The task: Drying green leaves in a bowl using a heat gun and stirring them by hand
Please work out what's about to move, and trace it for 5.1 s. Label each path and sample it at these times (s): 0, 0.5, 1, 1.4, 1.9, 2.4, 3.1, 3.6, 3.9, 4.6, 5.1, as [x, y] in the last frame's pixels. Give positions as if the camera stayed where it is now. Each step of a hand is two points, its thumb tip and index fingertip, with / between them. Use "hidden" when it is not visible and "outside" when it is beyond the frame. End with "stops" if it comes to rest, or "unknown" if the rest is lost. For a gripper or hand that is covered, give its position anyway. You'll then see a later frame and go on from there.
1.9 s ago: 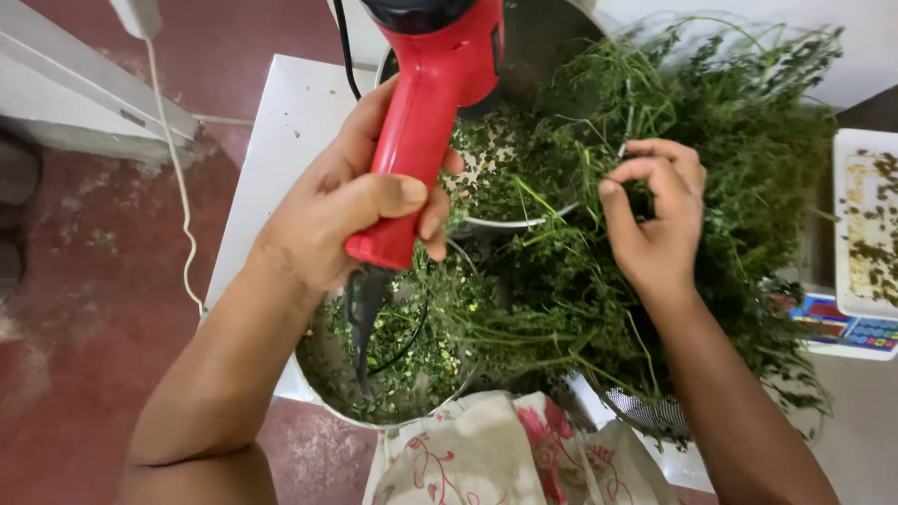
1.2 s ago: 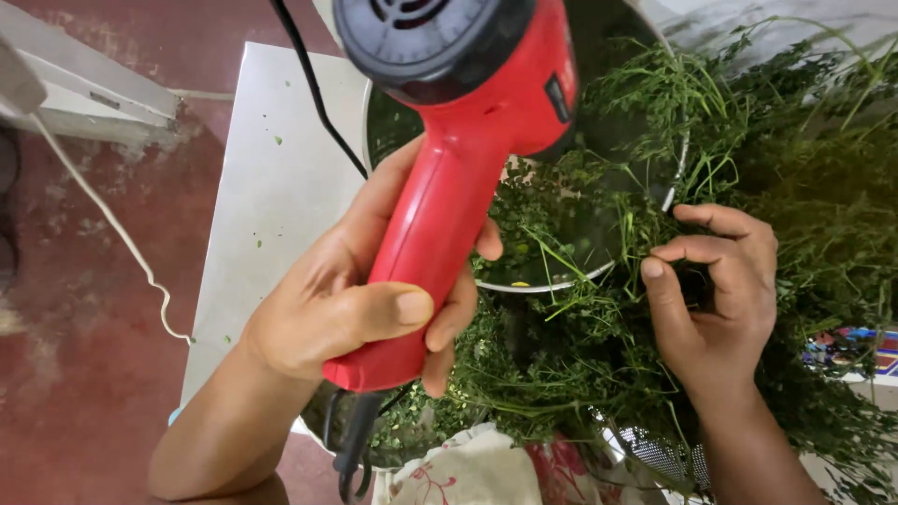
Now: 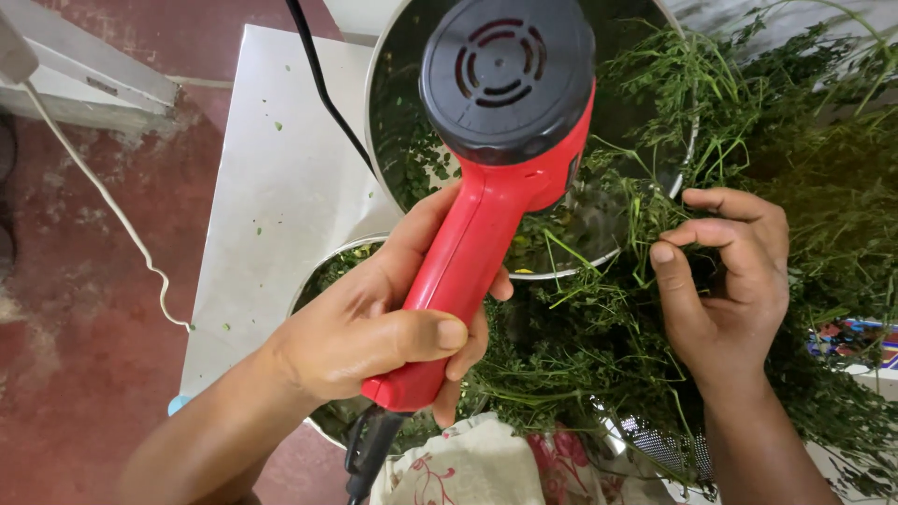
red and black heat gun: [494, 182] [505, 134] [581, 140] [524, 146] [455, 106] [502, 92] [466, 76] [473, 82] [465, 83] [463, 86] [515, 114]
left hand: [459, 334]/[490, 180] [494, 273]/[507, 142] [586, 278]/[589, 154] [529, 321]/[543, 139] [470, 244]/[462, 61] [488, 212]/[516, 59] [479, 180]/[473, 34] [483, 192]/[491, 47] [481, 188]/[479, 54] [476, 201]/[474, 51] [501, 223]/[533, 89]
right hand: [665, 234]/[671, 241] [664, 231]/[672, 230] [685, 234]/[706, 221] [742, 126]/[744, 93] [678, 188]/[697, 124] stops

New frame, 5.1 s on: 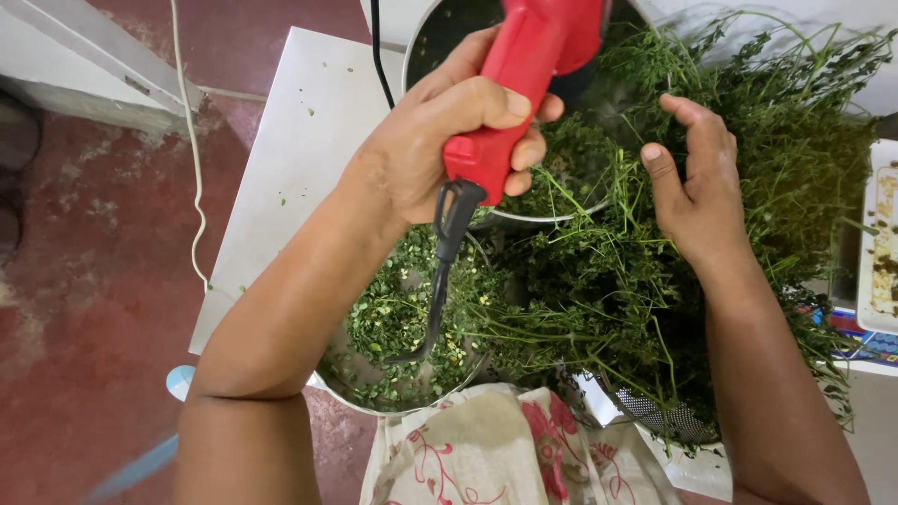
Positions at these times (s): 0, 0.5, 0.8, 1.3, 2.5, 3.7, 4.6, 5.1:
red and black heat gun: [533, 42] [538, 29] [520, 30] [482, 34] [478, 39] [475, 45] [514, 59] [523, 115]
left hand: [521, 112]/[545, 38] [534, 110]/[539, 1] [525, 112]/outside [489, 121]/[480, 20] [485, 123]/[477, 23] [484, 136]/[476, 42] [495, 138]/[515, 49] [488, 217]/[525, 138]

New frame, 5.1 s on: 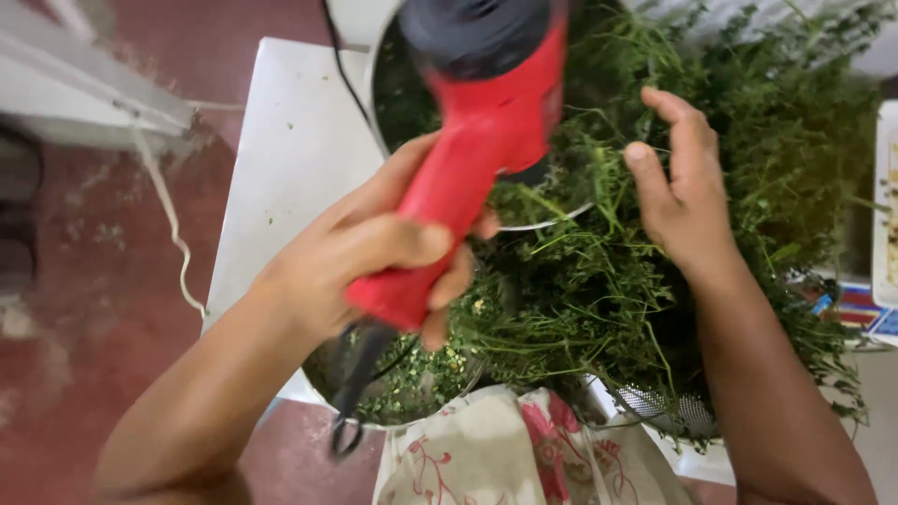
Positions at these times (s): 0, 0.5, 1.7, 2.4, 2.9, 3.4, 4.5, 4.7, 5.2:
red and black heat gun: [477, 126] [436, 100] [430, 98] [421, 91] [423, 91] [459, 112] [357, 432] [376, 440] outside
left hand: [443, 244]/[488, 145] [417, 225]/[427, 110] [418, 226]/[421, 110] [418, 215]/[415, 106] [420, 218]/[417, 105] [435, 264]/[449, 132] outside outside/[412, 465] outside
right hand: [636, 148]/[651, 95] [641, 152]/[647, 101] [644, 153]/[650, 101] [644, 154]/[650, 103] [641, 154]/[647, 103] [648, 151]/[660, 95] [724, 320]/[735, 273] [781, 331]/[789, 268] outside

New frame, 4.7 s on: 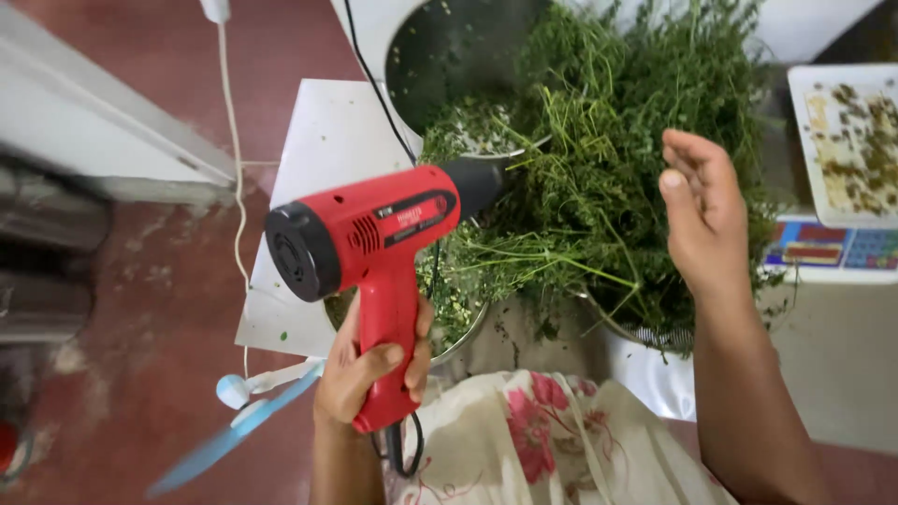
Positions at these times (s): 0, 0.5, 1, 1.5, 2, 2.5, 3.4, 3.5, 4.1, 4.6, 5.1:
red and black heat gun: [382, 255] [442, 318] [537, 335] [590, 329] [656, 309] [700, 287] [702, 305] [693, 302] [677, 306] [672, 305] [687, 306]
bunch of leafy green stems: [631, 168] [631, 168] [644, 171] [646, 176] [659, 170] [692, 173] [675, 169] [679, 169] [684, 171] [691, 172] [696, 174]
left hand: [404, 349]/[410, 291] [478, 401]/[474, 360] [603, 467]/[568, 399] [653, 462]/[615, 400] [705, 453]/[681, 400] [735, 423]/[720, 377] [735, 430]/[732, 397] [734, 430]/[726, 403] [715, 440]/[707, 402] [713, 442]/[699, 401] [729, 439]/[721, 415]
right hand: [672, 175]/[674, 138] [807, 169]/[793, 134] [620, 224]/[623, 180] [728, 182]/[758, 174] [785, 187]/[800, 161] [817, 189]/[840, 155] [796, 164]/[816, 156] [797, 163]/[816, 156] [794, 164]/[811, 160] stops

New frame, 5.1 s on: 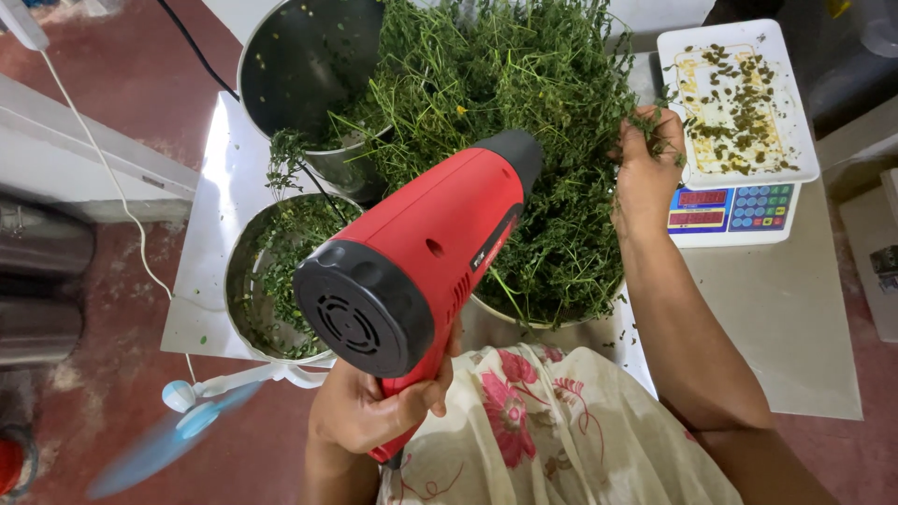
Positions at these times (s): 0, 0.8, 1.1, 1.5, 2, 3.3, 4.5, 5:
red and black heat gun: [418, 268] [376, 233] [369, 167] [403, 92] [425, 34] [479, 76] [246, 257] [165, 236]
bunch of leafy green stems: [515, 143] [503, 161] [492, 181] [504, 185] [507, 185] [487, 222] [463, 180] [466, 163]
left hand: [439, 388]/[455, 368] [394, 354]/[411, 318] [398, 275]/[403, 208] [415, 177]/[414, 101] [450, 101]/[445, 93] [481, 155]/[495, 117] [257, 361]/[285, 269] [156, 352]/[216, 273]
right hand: [627, 125]/[636, 118] [576, 117]/[588, 73] [592, 87]/[604, 53] [566, 106]/[575, 65] [614, 85]/[604, 74] [639, 150]/[672, 115] [456, 198]/[470, 151] [528, 163]/[529, 145]

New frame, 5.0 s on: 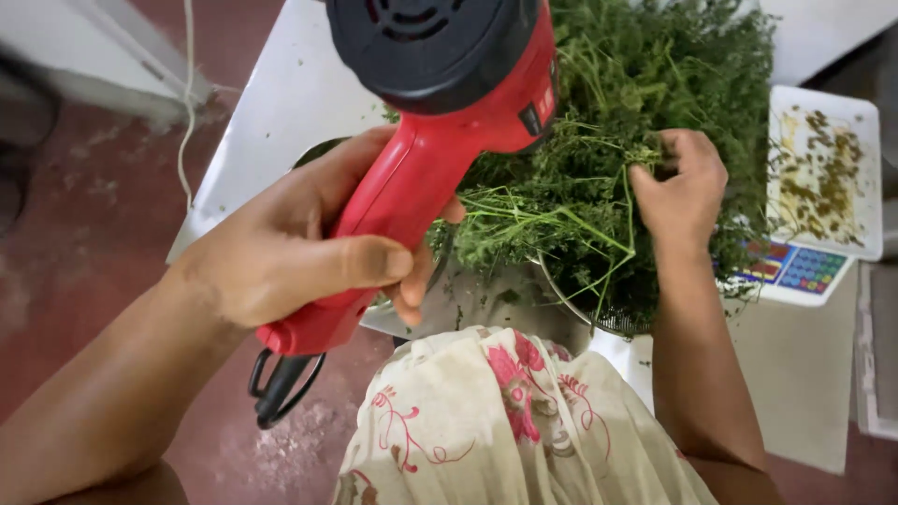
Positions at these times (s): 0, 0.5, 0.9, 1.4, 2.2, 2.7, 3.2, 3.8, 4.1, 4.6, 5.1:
red and black heat gun: [438, 129] [409, 111] [342, 108] [287, 119] [303, 151] [316, 158] [322, 160] [312, 94] [301, 75] [365, 54] [353, 22]
bunch of leafy green stems: [631, 147] [618, 135] [619, 151] [556, 115] [581, 142] [613, 153] [631, 158] [613, 147] [614, 145] [604, 127] [632, 136]
left hand: [405, 260]/[451, 188] [336, 204]/[409, 178] [268, 189]/[342, 170] [237, 212]/[297, 183] [245, 224]/[314, 201] [266, 220]/[321, 193] [269, 223]/[329, 206] [224, 172]/[272, 201] [206, 146]/[272, 194] [306, 168]/[375, 89] [288, 156]/[371, 75]
right hand: [645, 166]/[654, 148] [556, 249]/[606, 188] [636, 246]/[642, 234] [485, 251]/[504, 167] [644, 209]/[680, 185] [683, 234]/[723, 214] [703, 249]/[746, 239] [666, 233]/[699, 205] [659, 229]/[687, 194] [649, 212]/[676, 196] [667, 245]/[707, 223]

